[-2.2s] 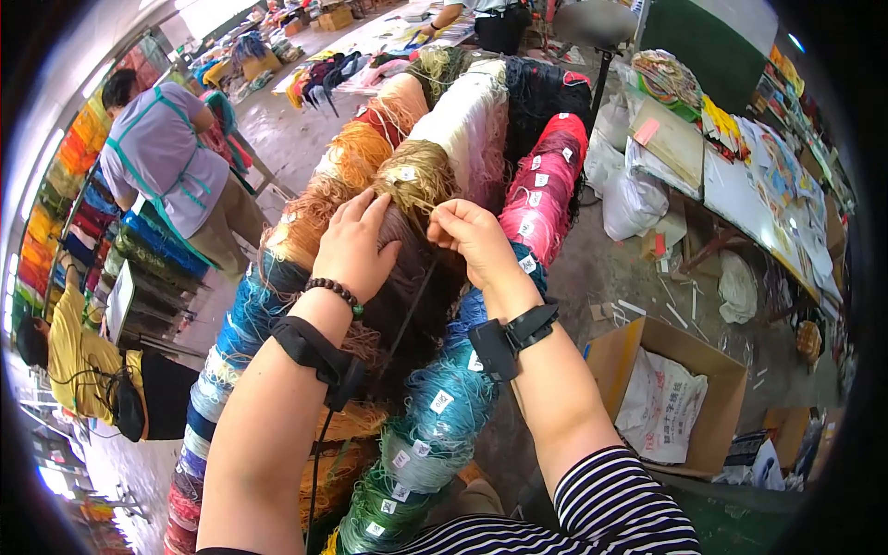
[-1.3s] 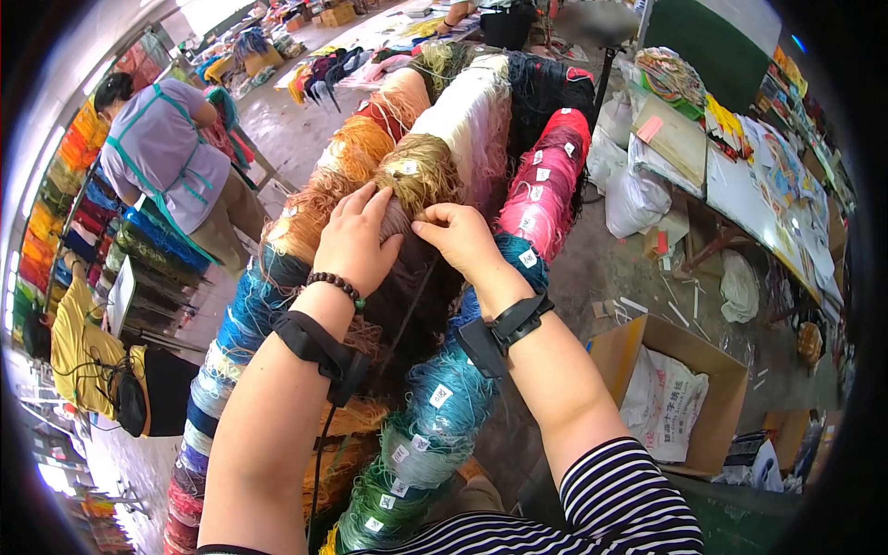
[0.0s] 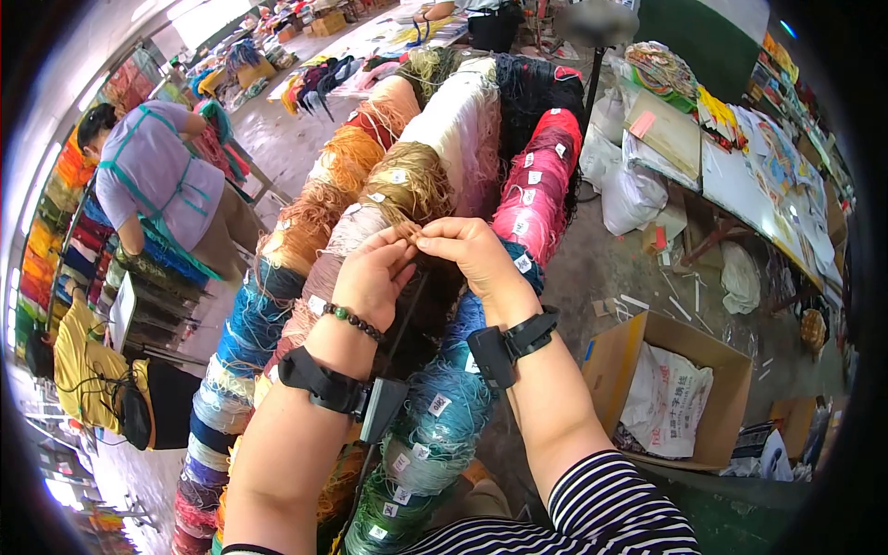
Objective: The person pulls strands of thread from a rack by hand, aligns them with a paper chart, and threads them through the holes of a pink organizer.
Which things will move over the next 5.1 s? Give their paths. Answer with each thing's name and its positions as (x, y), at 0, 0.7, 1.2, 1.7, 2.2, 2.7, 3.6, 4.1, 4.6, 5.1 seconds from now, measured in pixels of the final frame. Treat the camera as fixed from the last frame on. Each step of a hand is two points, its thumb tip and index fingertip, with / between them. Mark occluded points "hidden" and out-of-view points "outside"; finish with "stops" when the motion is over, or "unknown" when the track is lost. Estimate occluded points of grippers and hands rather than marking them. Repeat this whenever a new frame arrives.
bunch of olive-brown thread strands: (408, 229) (413, 225) (409, 231) (410, 227) (407, 223) (409, 225) (407, 231) (399, 204) (402, 211) (416, 203)
left hand: (401, 241)/(409, 226) (407, 258)/(411, 240) (403, 244)/(412, 233) (403, 240)/(409, 235) (391, 264)/(399, 263) (434, 308)/(415, 291) (382, 247)/(367, 194) stops
right hand: (423, 243)/(415, 243) (428, 235)/(418, 237) (424, 243)/(413, 246) (425, 237)/(415, 240) (425, 234)/(416, 235) (416, 230)/(420, 244) (420, 270)/(430, 268) (410, 210)/(410, 209) (415, 212)/(408, 214) (451, 208)/(451, 213)

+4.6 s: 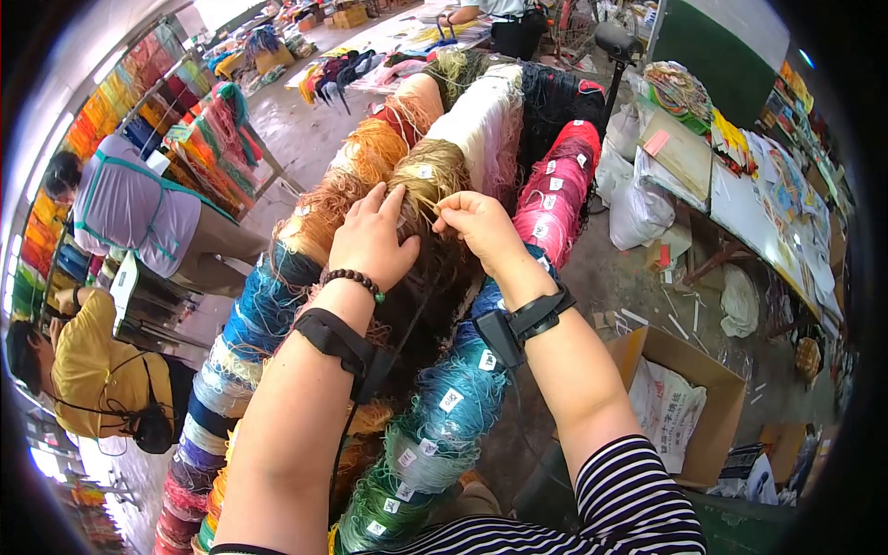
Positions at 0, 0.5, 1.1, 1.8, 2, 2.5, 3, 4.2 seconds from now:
bunch of olive-brown thread strands: (429, 207) (446, 200) (593, 248) (441, 461) (415, 469) (406, 459) (414, 446) (394, 414)
left hand: (410, 238)/(395, 185) (407, 238)/(393, 184) (403, 238)/(388, 185) (409, 440)/(469, 424) (399, 473)/(419, 429) (412, 484)/(419, 432) (408, 464)/(427, 419) (356, 423)/(373, 427)
right hand: (442, 209)/(435, 211) (480, 208)/(479, 213) (775, 308)/(774, 309) (455, 495)/(454, 487) (454, 509)/(453, 498) (419, 471)/(416, 464) (427, 450)/(423, 457) (434, 221)/(436, 212)

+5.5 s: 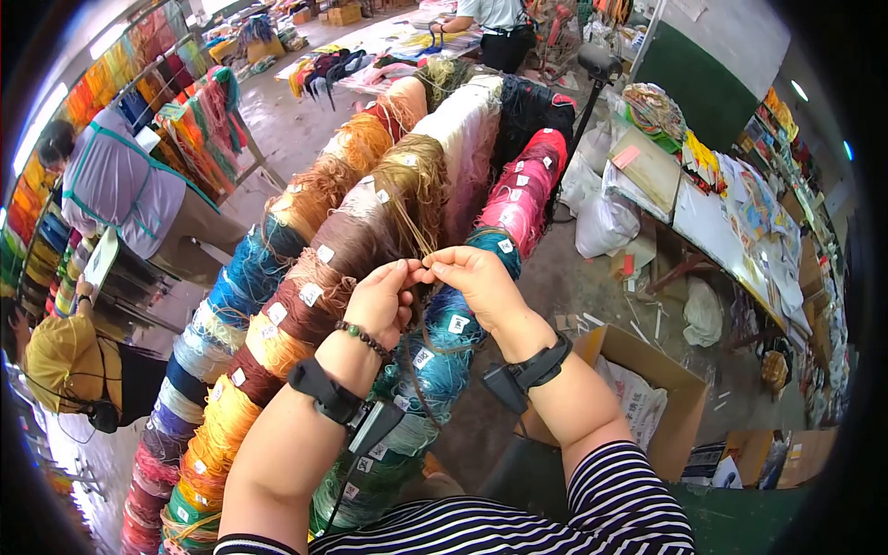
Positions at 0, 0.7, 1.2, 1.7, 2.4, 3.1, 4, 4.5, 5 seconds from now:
bunch of olive-brown thread strands: (419, 271) (416, 261) (310, 419) hidden hidden hidden hidden hidden hidden
left hand: (401, 262)/(414, 262) (416, 270)/(427, 275) (265, 466)/(279, 472) unknown
right hand: (434, 264)/(425, 261) (433, 237)/(426, 221) (391, 204)/(381, 182) (334, 221)/(331, 195) unknown

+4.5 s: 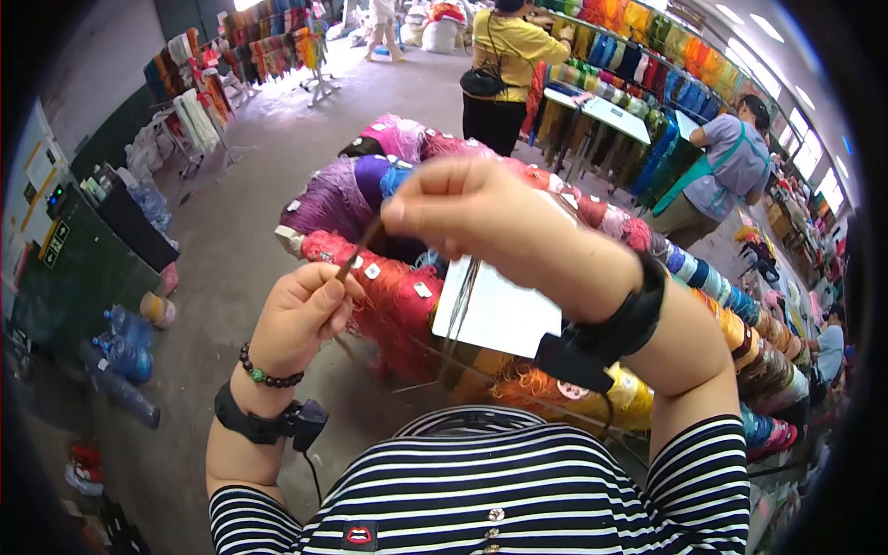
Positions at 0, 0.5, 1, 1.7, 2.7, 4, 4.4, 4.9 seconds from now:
bunch of olive-brown thread strands: (361, 247) (489, 230) (591, 221) (620, 316) (596, 294) (590, 294) (590, 293) (608, 307)
pink thread organizer with holes: (572, 387) (572, 387) (572, 387) (572, 387) (648, 312) (634, 315) stops

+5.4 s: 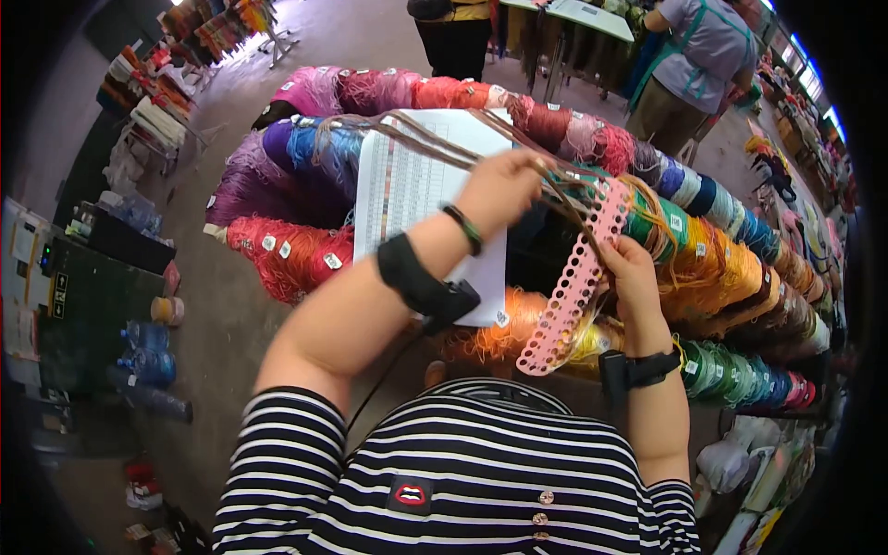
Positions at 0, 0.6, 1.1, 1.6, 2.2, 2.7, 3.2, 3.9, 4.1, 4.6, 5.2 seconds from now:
bunch of olive-brown thread strands: (572, 211) (444, 149) (448, 151) (448, 151) (448, 151) (448, 151) hidden hidden hidden hidden hidden
left hand: (540, 172)/(546, 165) (319, 139)/(316, 128) (342, 247)/(337, 222) (343, 246)/(344, 226) (344, 246)/(345, 227) (434, 200)/(431, 170) (774, 266)/(782, 252) (812, 326)/(818, 319) (814, 326)/(820, 320) (804, 338)/(813, 336) (806, 338)/(814, 335)
right hand: (603, 241)/(600, 250) (598, 229)/(596, 240) (607, 300)/(604, 300) (595, 301)/(596, 301) (591, 298)/(593, 299) (717, 334)/(714, 328) (795, 353)/(794, 352) (807, 341)/(812, 341) stops

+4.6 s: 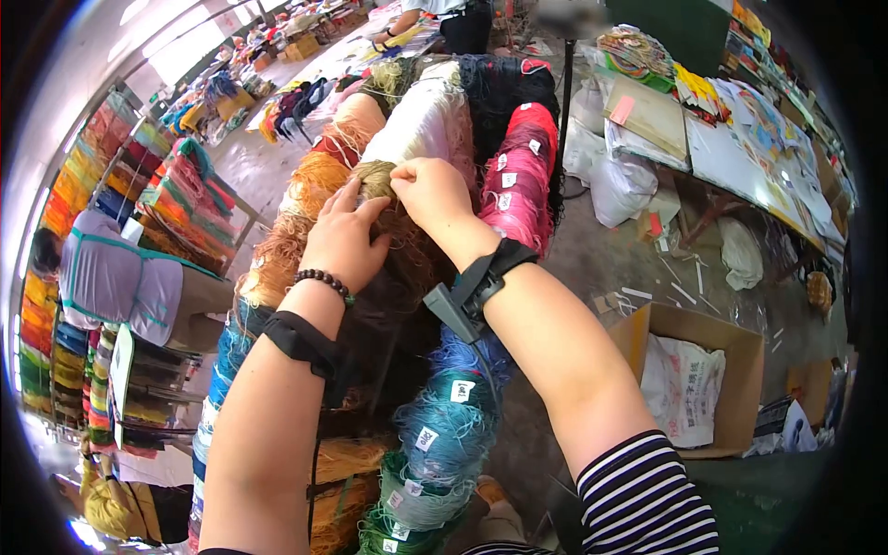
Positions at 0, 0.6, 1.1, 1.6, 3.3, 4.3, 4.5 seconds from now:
bunch of light khaki thread strands: (387, 175) (405, 187) (396, 179) (391, 181) (390, 181) (389, 180) (395, 159)
right hand: (398, 179)/(400, 176) (408, 176)/(409, 177) (406, 180)/(404, 180) (407, 184)/(401, 186) (410, 180)/(404, 176) (411, 178)/(406, 179) (433, 149)/(429, 152)

